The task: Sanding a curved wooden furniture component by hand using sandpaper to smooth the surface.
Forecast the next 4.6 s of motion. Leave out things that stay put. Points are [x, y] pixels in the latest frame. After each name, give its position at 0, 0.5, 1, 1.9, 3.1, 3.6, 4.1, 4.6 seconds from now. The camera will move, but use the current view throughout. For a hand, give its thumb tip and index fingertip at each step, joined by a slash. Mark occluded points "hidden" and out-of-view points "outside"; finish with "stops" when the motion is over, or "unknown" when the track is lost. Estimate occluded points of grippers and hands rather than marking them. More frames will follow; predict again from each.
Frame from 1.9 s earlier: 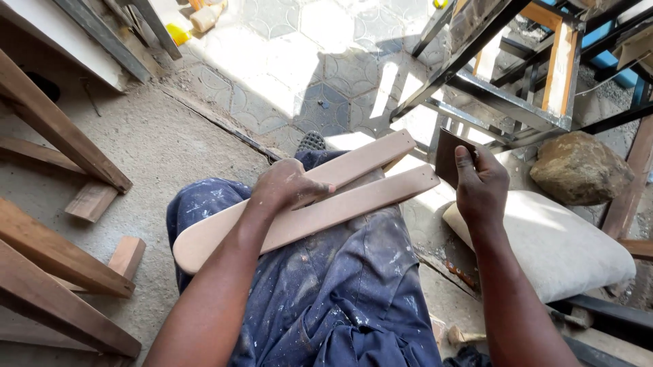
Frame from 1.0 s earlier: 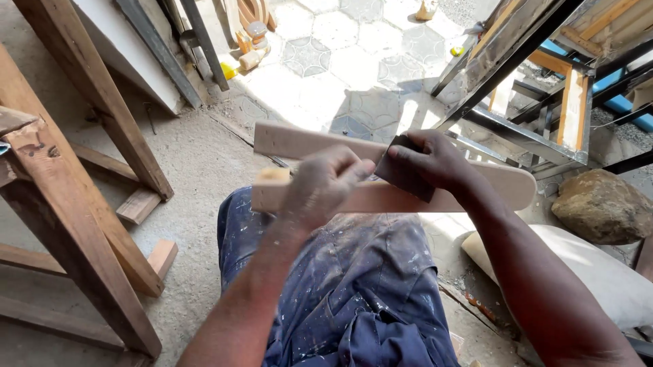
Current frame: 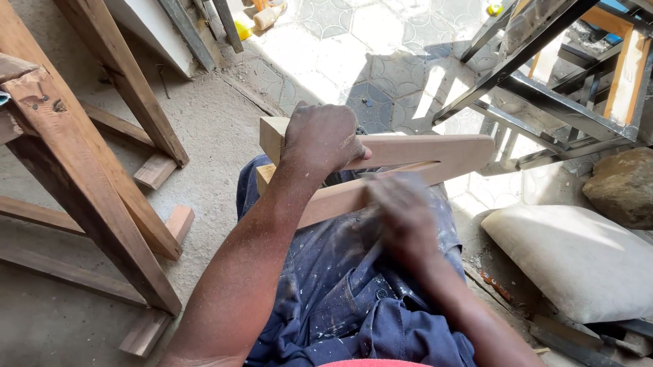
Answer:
folded sandpaper sheet: [383, 192] [405, 183] [389, 191] [359, 216] [412, 182] [427, 181] [392, 189] [452, 175]
left hand: [366, 149]/[345, 140] [361, 147]/[343, 138] [362, 146]/[343, 134] [374, 146]/[355, 140] [371, 144]/[352, 140] [368, 128]/[348, 133] [376, 129]/[347, 131] [367, 145]/[350, 137]
right hand: [378, 206]/[368, 184] [410, 191]/[404, 170] [399, 202]/[382, 178] [369, 223]/[344, 203] [416, 188]/[407, 168] [434, 181]/[421, 166] [389, 198]/[381, 179] [456, 184]/[450, 162]

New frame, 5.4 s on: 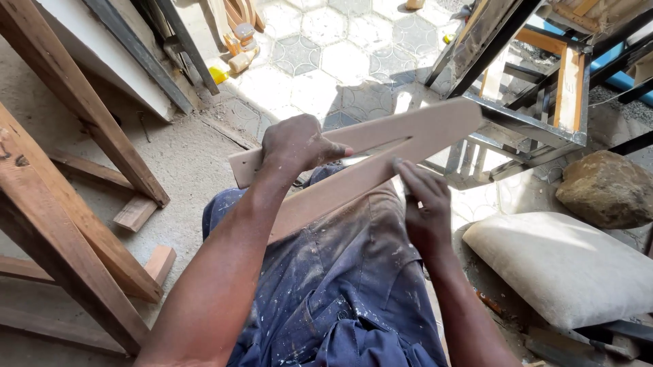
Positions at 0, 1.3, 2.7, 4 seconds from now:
V-shaped wooden furniture component: [355, 161] [315, 212] [325, 196] [331, 188]
folded sandpaper sheet: [400, 178] [395, 180] [387, 203] [350, 231]
left hand: [349, 148]/[316, 150] [294, 213]/[286, 194] [311, 195]/[299, 189] [320, 201]/[304, 192]
right hand: [409, 187]/[397, 165] [379, 164]/[389, 169] [378, 196]/[388, 186] [342, 205]/[356, 211]

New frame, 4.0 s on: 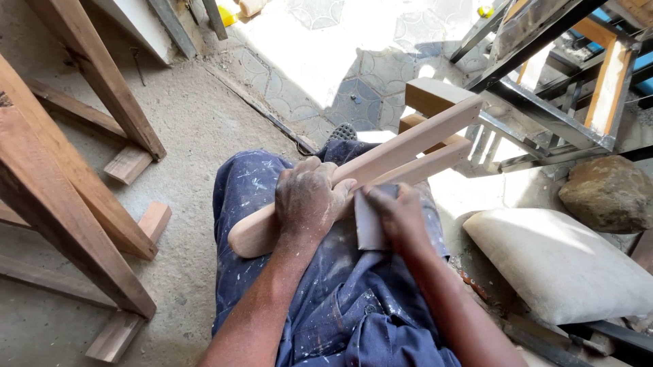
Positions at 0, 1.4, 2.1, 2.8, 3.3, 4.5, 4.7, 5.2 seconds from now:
V-shaped wooden furniture component: [367, 171] [368, 180] [362, 177] [361, 180] [354, 181] [346, 178] [344, 176] [341, 175]
folded sandpaper sheet: [373, 216] [418, 205] [401, 196] [405, 189] [456, 163] [365, 203] [385, 186] [376, 188]
left hand: [353, 184]/[336, 171] [354, 188]/[337, 173] [352, 182]/[338, 173] [351, 194]/[330, 180] [345, 188]/[316, 175] [327, 155]/[314, 173] stops
right hand: [369, 188]/[382, 195] [411, 220]/[395, 196] [383, 201]/[368, 186] [379, 203]/[367, 194] [440, 166]/[433, 153] [353, 226]/[336, 207] [393, 193]/[374, 175] [350, 208]/[339, 187]

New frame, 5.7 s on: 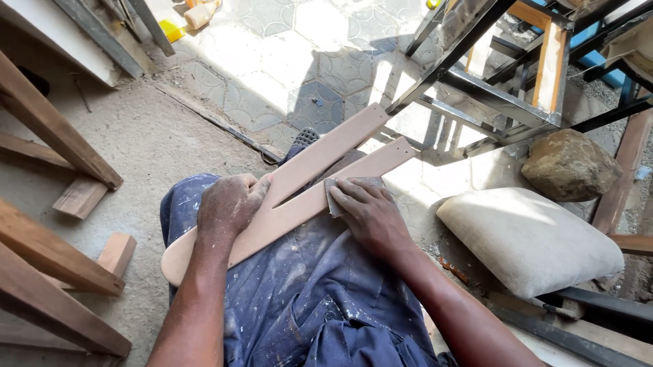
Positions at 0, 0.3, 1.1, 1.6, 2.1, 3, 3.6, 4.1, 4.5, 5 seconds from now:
folded sandpaper sheet: [345, 196] [330, 199] [368, 176] [341, 197] [345, 192] [394, 151] [360, 182] [407, 156] [344, 203] [407, 159]
left hand: [269, 178]/[258, 197] [284, 184]/[280, 182] [301, 173]/[280, 185] [311, 179]/[284, 181] [294, 167]/[279, 186] [306, 180]/[286, 181] [319, 182]/[294, 177] [317, 182]/[293, 178] [316, 180]/[292, 181] [308, 178]/[292, 179]
right hand: [340, 213]/[329, 190] [312, 224]/[303, 200] [366, 189]/[355, 166] [351, 205]/[323, 195] [349, 207]/[329, 190] [406, 161]/[389, 141] [356, 200]/[336, 180] [411, 167]/[397, 145] [338, 223]/[318, 204] [404, 171]/[389, 150]

